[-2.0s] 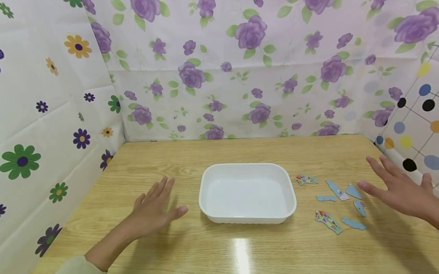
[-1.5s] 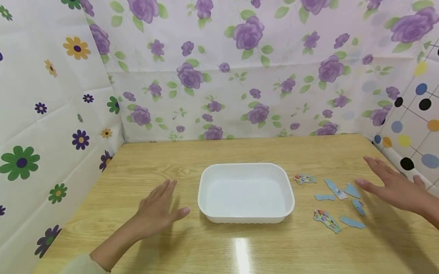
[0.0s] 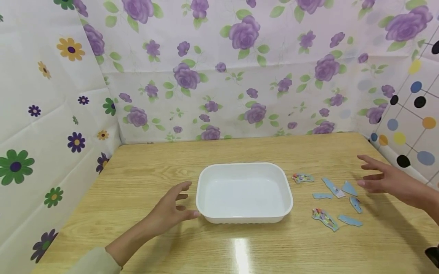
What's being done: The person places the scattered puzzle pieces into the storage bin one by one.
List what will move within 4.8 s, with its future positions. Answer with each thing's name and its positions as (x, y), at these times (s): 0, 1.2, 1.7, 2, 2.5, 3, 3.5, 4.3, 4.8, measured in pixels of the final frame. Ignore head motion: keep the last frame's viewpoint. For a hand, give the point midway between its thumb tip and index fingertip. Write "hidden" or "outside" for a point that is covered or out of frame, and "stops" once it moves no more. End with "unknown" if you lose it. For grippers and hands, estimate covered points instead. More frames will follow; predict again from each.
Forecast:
triangular light blue puzzle piece: (349, 188) (349, 188) (349, 188) (349, 188) (349, 188) (349, 188) (348, 188) (349, 183) (347, 172)
right hand: (352, 166) (347, 175) (345, 179) (345, 180) (343, 183) (344, 185) (342, 185) (345, 180) (344, 169)

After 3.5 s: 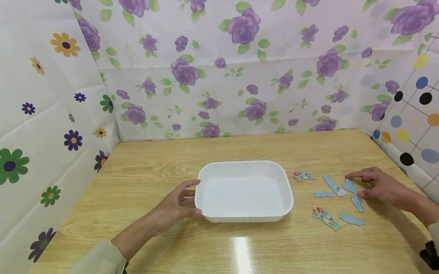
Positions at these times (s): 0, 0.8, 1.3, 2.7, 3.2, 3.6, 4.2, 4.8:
triangular light blue puzzle piece: (350, 186) (351, 182) (349, 170) (320, 152) (304, 148) (292, 149) (275, 149) (255, 152)
right hand: (344, 183) (346, 178) (346, 167) (318, 149) (302, 146) (289, 147) (273, 147) (254, 149)

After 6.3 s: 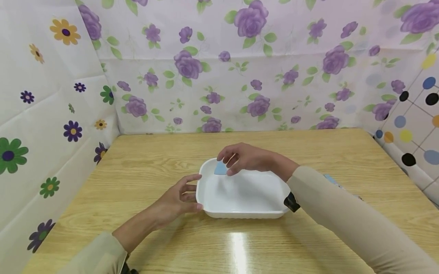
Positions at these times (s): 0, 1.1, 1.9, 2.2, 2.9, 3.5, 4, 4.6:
triangular light blue puzzle piece: (221, 169) (222, 192) stops
right hand: (220, 166) (211, 176) (225, 168) (235, 166) (271, 152) (295, 151) (317, 155) (328, 164)

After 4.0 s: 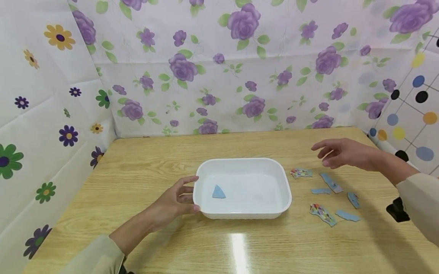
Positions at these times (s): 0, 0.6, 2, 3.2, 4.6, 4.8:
long blue puzzle piece with a pale pink end: (331, 183) (331, 183) (332, 183) (333, 165) (307, 150) (300, 148)
right hand: (312, 154) (323, 163) (323, 181) (326, 163) (300, 149) (294, 148)

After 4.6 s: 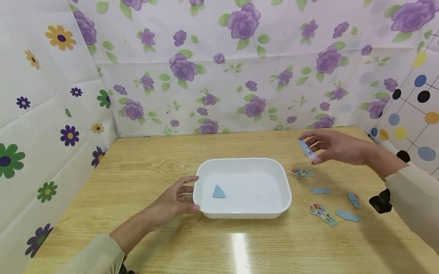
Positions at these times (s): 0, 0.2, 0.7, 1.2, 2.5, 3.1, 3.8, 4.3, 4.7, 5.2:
long blue puzzle piece with a pale pink end: (307, 150) (300, 148) (284, 151) (269, 152) (238, 169) (232, 175) (228, 188) stops
right hand: (300, 149) (294, 148) (277, 150) (263, 152) (234, 168) (228, 175) (232, 169) (243, 158) (258, 152) (273, 151)

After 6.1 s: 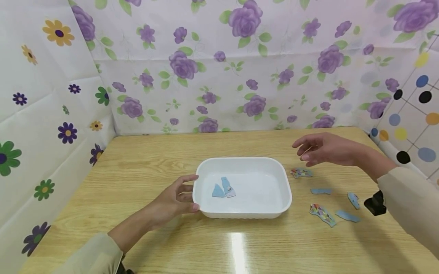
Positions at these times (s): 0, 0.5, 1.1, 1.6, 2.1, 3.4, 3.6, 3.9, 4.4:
right hand: (293, 152) (310, 151) (331, 160) (345, 162) (352, 172) (346, 197) (346, 199) stops

